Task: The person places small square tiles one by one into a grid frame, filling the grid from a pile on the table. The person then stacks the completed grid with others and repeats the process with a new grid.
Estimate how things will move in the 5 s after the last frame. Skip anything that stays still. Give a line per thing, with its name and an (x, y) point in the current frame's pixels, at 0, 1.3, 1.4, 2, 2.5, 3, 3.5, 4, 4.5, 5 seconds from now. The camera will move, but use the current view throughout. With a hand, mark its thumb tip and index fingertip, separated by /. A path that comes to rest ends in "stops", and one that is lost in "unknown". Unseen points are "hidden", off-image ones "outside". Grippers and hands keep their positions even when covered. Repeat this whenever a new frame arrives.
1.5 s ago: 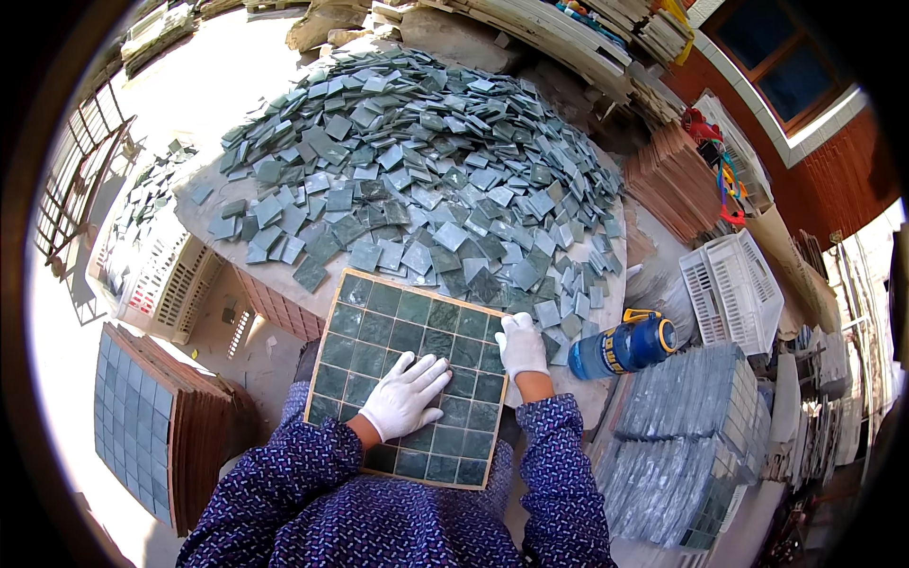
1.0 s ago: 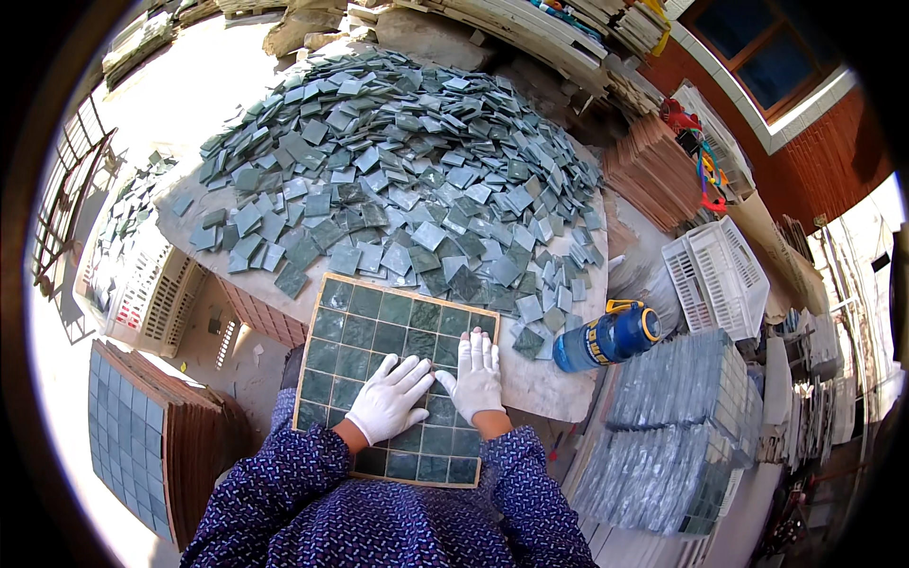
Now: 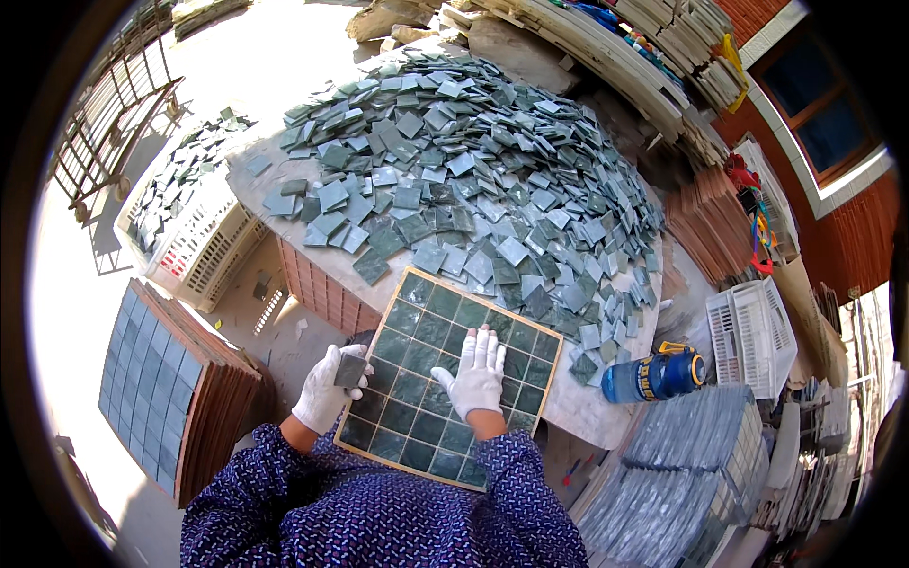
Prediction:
small green square tile: (509, 414) (509, 414) (509, 414) (509, 414) (509, 414) (509, 414) (509, 414) (504, 416) (404, 402) hidden
left hand: (332, 342)/(365, 349) (491, 464)/(510, 422) (490, 470)/(512, 431) (385, 413)/(384, 366) (401, 391)/(398, 343) (409, 366)/(405, 319) (413, 366)/(408, 320) (414, 364)/(409, 320) (415, 382)/(424, 373) (332, 272)/(340, 259)
right hand: (436, 368)/(475, 331) (529, 396)/(529, 380) (535, 398)/(536, 383) (444, 425)/(477, 387) (495, 421)/(519, 391) (471, 455)/(508, 410) (483, 433)/(501, 413) (494, 422)/(502, 405) (490, 420)/(488, 401) (494, 407)/(497, 393)

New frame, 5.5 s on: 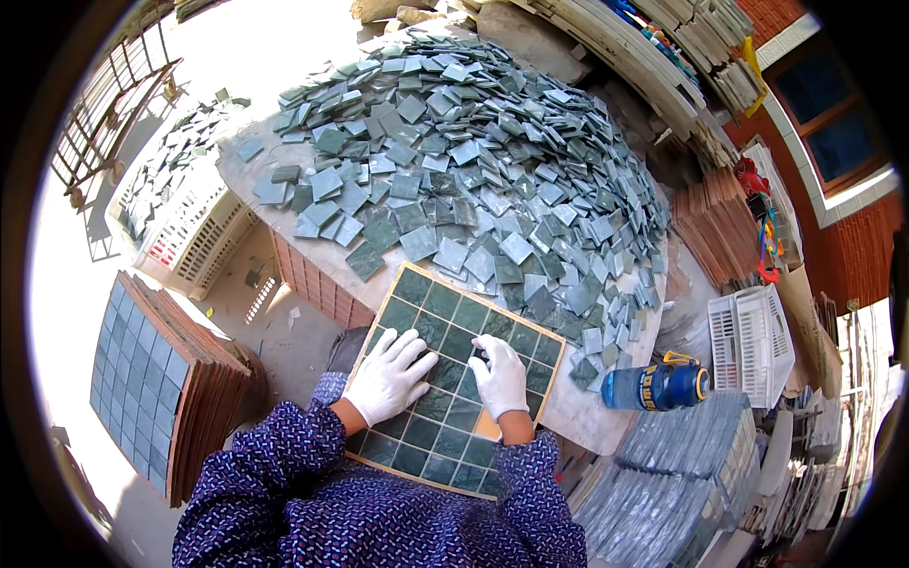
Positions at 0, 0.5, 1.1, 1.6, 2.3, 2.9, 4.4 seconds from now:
small green square tile: (457, 344) (457, 341) (433, 342) (426, 331) (426, 329) (422, 330) (417, 336)
small green square tile: hidden hidden hidden (501, 361) (487, 421) stops
small green square tile: hidden hidden hidden hidden hidden (582, 371) (458, 340)
left hand: (423, 387)/(434, 357) (427, 377)/(426, 333) (423, 351)/(423, 307) (412, 344)/(416, 303) (407, 337)/(410, 301) (403, 338)/(407, 301) (416, 343)/(425, 319)
right hand: (471, 360)/(475, 343) (454, 348)/(462, 328) (506, 295)/(534, 276) (502, 379)/(515, 346) (486, 436)/(492, 410) (498, 404)/(504, 404) (458, 355)/(472, 322)

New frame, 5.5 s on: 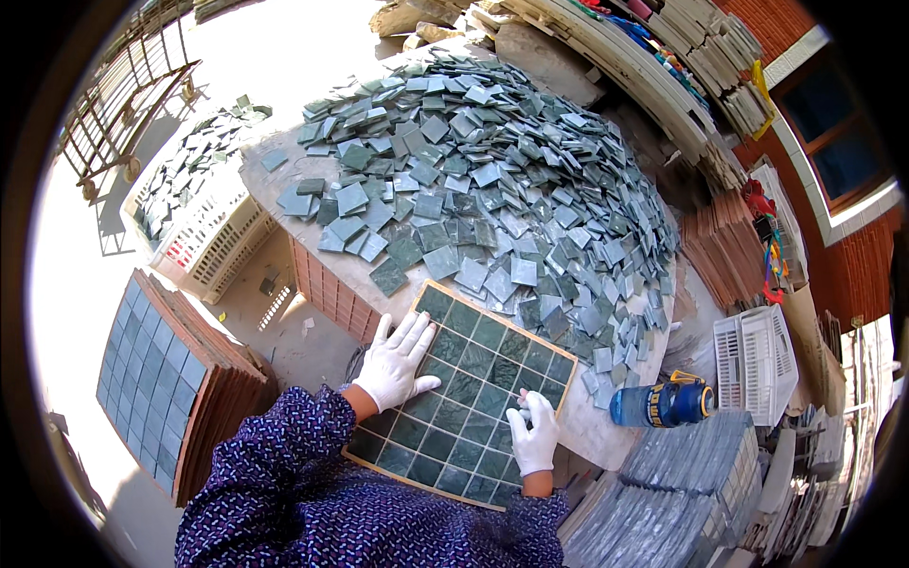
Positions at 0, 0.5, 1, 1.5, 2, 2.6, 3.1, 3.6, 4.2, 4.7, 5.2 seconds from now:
small green square tile: (493, 464) (493, 464) (493, 464) (493, 464) (493, 464) (455, 454) (437, 415) stops
left hand: (438, 379)/(430, 326) (488, 505)/(519, 469) (364, 420)/(355, 372) (393, 428)/(389, 381) (395, 431)/(390, 384) (448, 470)/(458, 430) (419, 420)/(434, 398) stops
right hand: (509, 412)/(524, 393) (545, 443)/(559, 432) (505, 477)/(538, 462) (476, 467)/(531, 439) (484, 461)/(495, 445) (475, 460)/(479, 446) (563, 354)/(575, 334) (575, 341)/(574, 322) (484, 479)/(496, 448) (495, 463)/(499, 443) (486, 478)/(509, 444)

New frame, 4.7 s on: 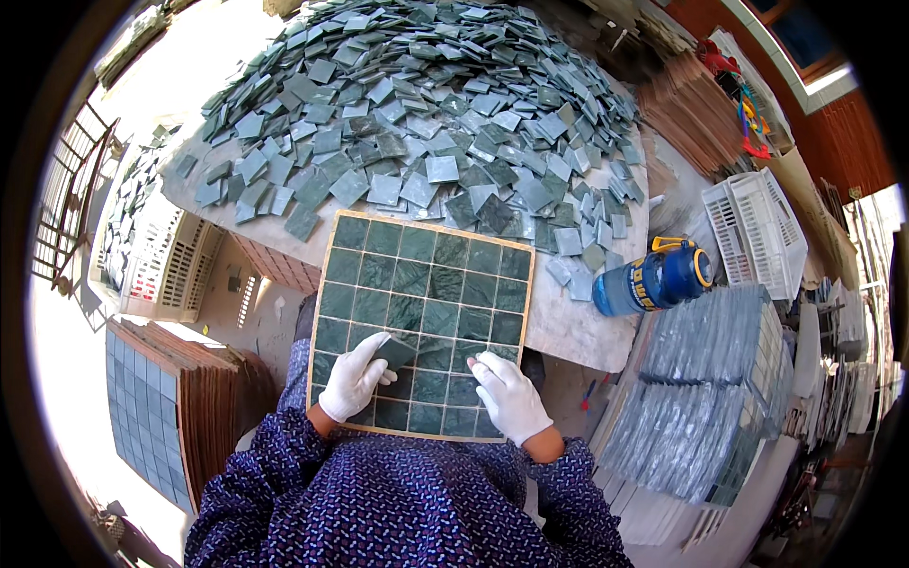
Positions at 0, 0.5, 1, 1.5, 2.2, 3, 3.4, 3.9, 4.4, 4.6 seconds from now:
small green square tile: (396, 352) (399, 354) (394, 350) (399, 351) (407, 349) (466, 311) hidden hidden hidden hidden
left hand: (379, 361)/(389, 334) (378, 362)/(390, 336) (376, 361)/(385, 333) (378, 362)/(389, 333) (389, 359)/(397, 328) (362, 352)/(368, 327) (284, 339)/(280, 318) (312, 235)/(300, 254) (322, 237)/(313, 254) (315, 260)/(309, 279)
right hand: (473, 390)/(470, 366) (471, 409)/(483, 366) (462, 402)/(476, 357) (485, 385)/(492, 368) (464, 379)/(467, 354) (486, 312)/(485, 299) (565, 353)/(563, 344) (545, 371)/(551, 362) (557, 364)/(563, 360) (555, 364)/(562, 360)

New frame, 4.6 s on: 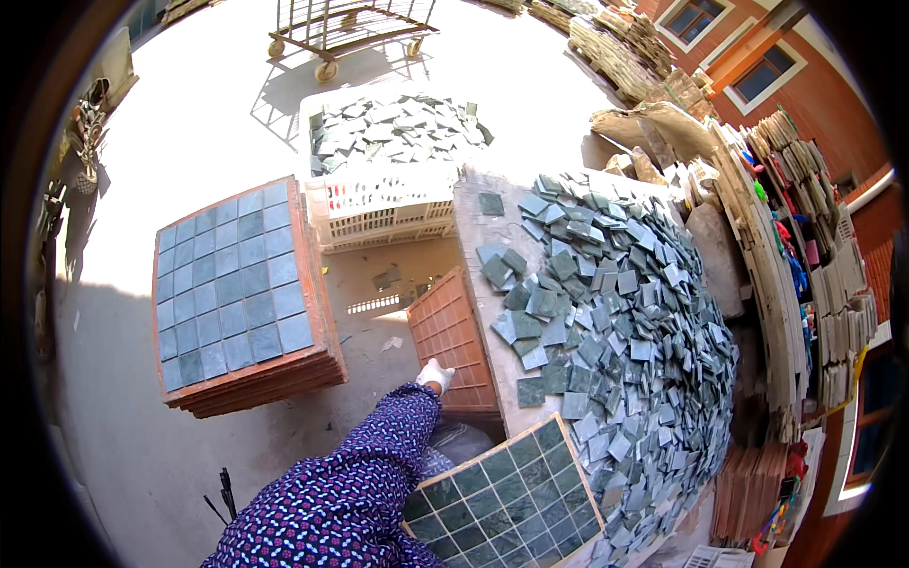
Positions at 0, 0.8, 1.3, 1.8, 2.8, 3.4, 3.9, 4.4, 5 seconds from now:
orange grid tray: (449, 338) (444, 335) (414, 344) (363, 384) (498, 523) (640, 494) (494, 526) (506, 512) (503, 525)
left hand: (461, 364)/(436, 362) (475, 355)/(454, 351) (410, 354)/(413, 352) (240, 412)/(281, 350) (425, 454)/(411, 448) (443, 487)/(494, 448) (428, 465)/(419, 454) (448, 452)/(420, 430) (476, 458)/(477, 446)
right hand: outside outside outside (538, 560)/(540, 551) (523, 567)/outside outside outside outside (514, 565)/(514, 560)

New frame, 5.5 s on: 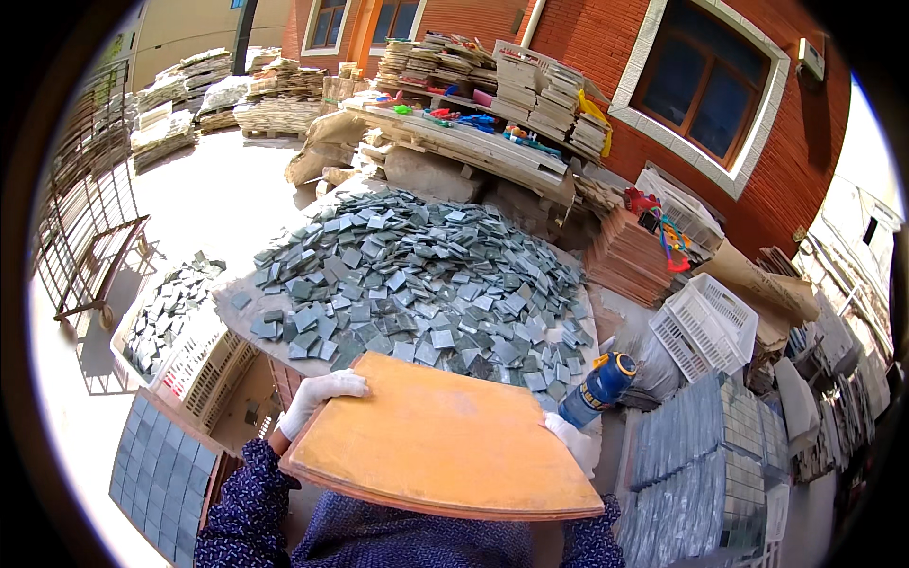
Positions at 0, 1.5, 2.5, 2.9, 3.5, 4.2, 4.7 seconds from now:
yellow grid frame: (443, 437) (422, 451) (469, 332) (538, 237) (473, 308) stops
orange grid tray: (433, 507) hidden (420, 457) stops
left hand: (348, 411)/(358, 393) (368, 416)/(365, 391) (300, 392)/(306, 375) (397, 486)/(398, 458) (388, 416)/(376, 380) (389, 414)/(376, 379) (399, 409)/(388, 373)
right hand: (534, 423)/(527, 425) (487, 417)/(498, 400) (535, 391)/(526, 377) (535, 307)/(544, 294) (471, 390)/(490, 356) (410, 433)/(428, 392) (462, 443)/(488, 407)

